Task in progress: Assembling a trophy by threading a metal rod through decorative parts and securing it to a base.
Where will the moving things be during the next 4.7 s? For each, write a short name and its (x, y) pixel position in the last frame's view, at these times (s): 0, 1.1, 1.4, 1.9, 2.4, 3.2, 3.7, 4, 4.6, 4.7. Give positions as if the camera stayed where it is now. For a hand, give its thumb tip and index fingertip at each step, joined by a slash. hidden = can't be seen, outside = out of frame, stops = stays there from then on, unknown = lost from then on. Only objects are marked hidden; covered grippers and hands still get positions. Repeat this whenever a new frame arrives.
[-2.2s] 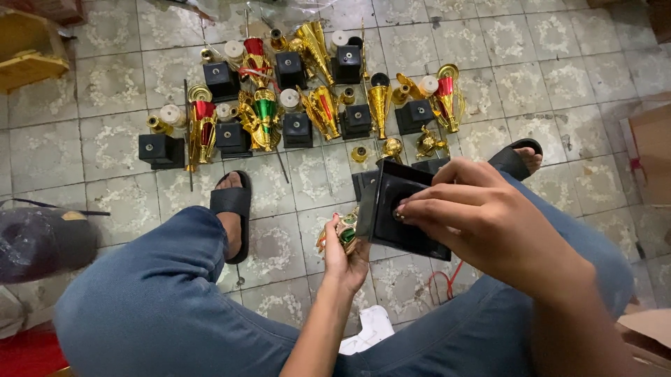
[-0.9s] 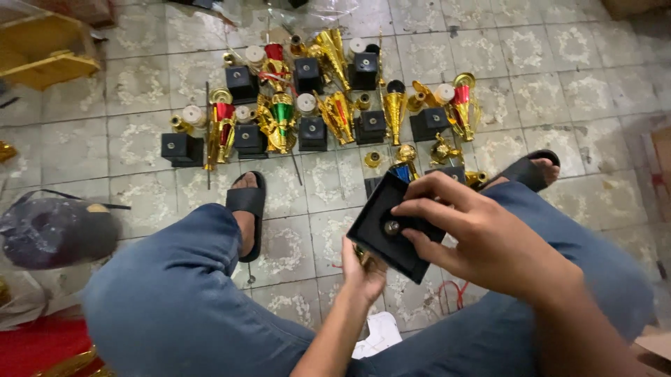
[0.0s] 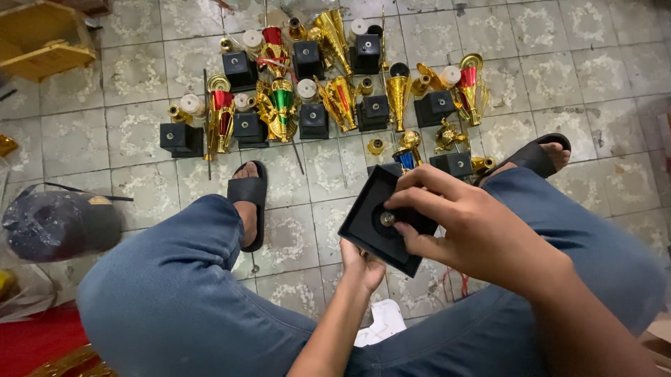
right hand: (399, 230)/(389, 213) (403, 234)/(395, 219) (400, 235)/(400, 218) (396, 238)/(409, 226) (400, 236)/(398, 219) (404, 234)/(394, 225) (402, 235)/(399, 222) (397, 243)/(410, 224) (407, 238)/(394, 232) (401, 238)/(403, 228)

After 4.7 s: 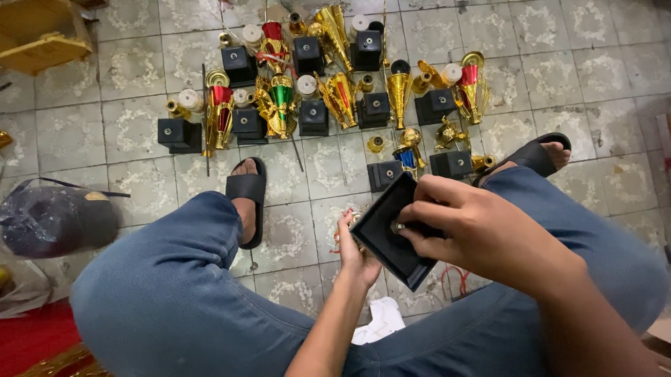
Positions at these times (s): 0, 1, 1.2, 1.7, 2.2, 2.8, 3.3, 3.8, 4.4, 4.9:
right hand: (404, 236)/(406, 227) (422, 226)/(416, 231) (415, 229)/(400, 228) (412, 234)/(396, 230) (411, 234)/(393, 227) (417, 234)/(395, 230) (417, 231)/(398, 228) (414, 236)/(395, 232) (417, 235)/(403, 235) (415, 240)/(404, 237)

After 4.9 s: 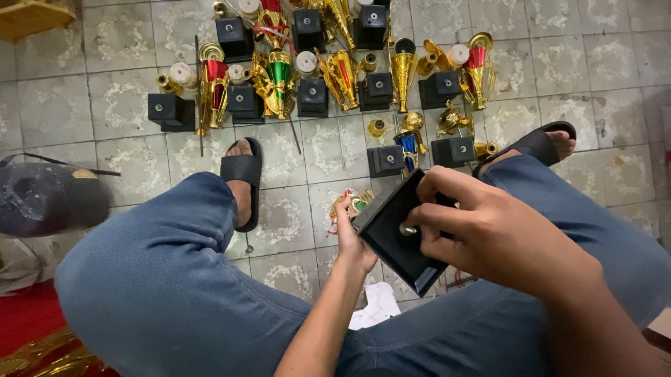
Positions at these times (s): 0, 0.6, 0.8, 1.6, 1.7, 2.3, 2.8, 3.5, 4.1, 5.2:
green and gold trophy with black base: (383, 224) (384, 224) (383, 225) (380, 208) (377, 205) (366, 197) (363, 187) (395, 115) (358, 159) (317, 169)
left hand: (349, 195)/(376, 200) (351, 197)/(374, 200) (350, 197)/(374, 199) (334, 200)/(350, 197) (328, 200)/(343, 196) (320, 196)/(308, 196) (323, 180)/(303, 167) (361, 95)/(312, 60) (336, 125)/(325, 125) (311, 133)/(301, 150)
right hand: (423, 232)/(411, 229) (421, 225)/(425, 230) (424, 224)/(414, 226) (431, 212)/(426, 197) (433, 209)/(429, 192) (474, 197)/(469, 188) (484, 195)/(476, 188) (559, 179)/(529, 167) (440, 232)/(445, 226) (394, 247)/(383, 233)

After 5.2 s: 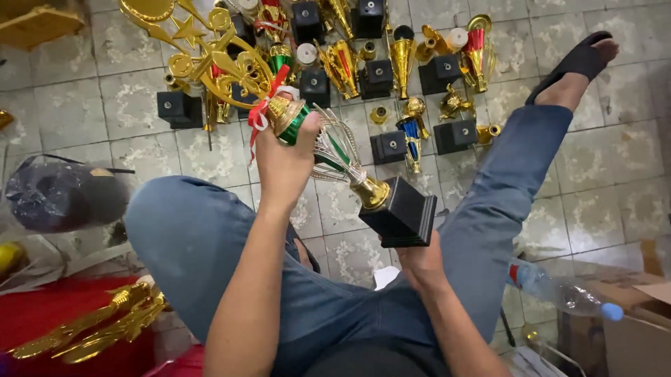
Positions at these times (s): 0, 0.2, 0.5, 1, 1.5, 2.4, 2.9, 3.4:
green and gold trophy with black base: (325, 149) (328, 149) (328, 147) (341, 122) (334, 112) (327, 110) (311, 115) (315, 116)
left hand: (318, 111)/(309, 131) (320, 120)/(296, 109) (324, 119)/(304, 105) (381, 149)/(350, 118) (383, 144)/(390, 156) (368, 136)/(388, 168) (348, 136)/(374, 161) (352, 138)/(375, 166)
right hand: (402, 223)/(391, 211) (403, 229)/(403, 215) (384, 228)/(390, 221) (409, 218)/(404, 219) (388, 222)/(388, 214) (393, 222)/(383, 209) (395, 215)/(397, 214) (390, 219)/(388, 212)

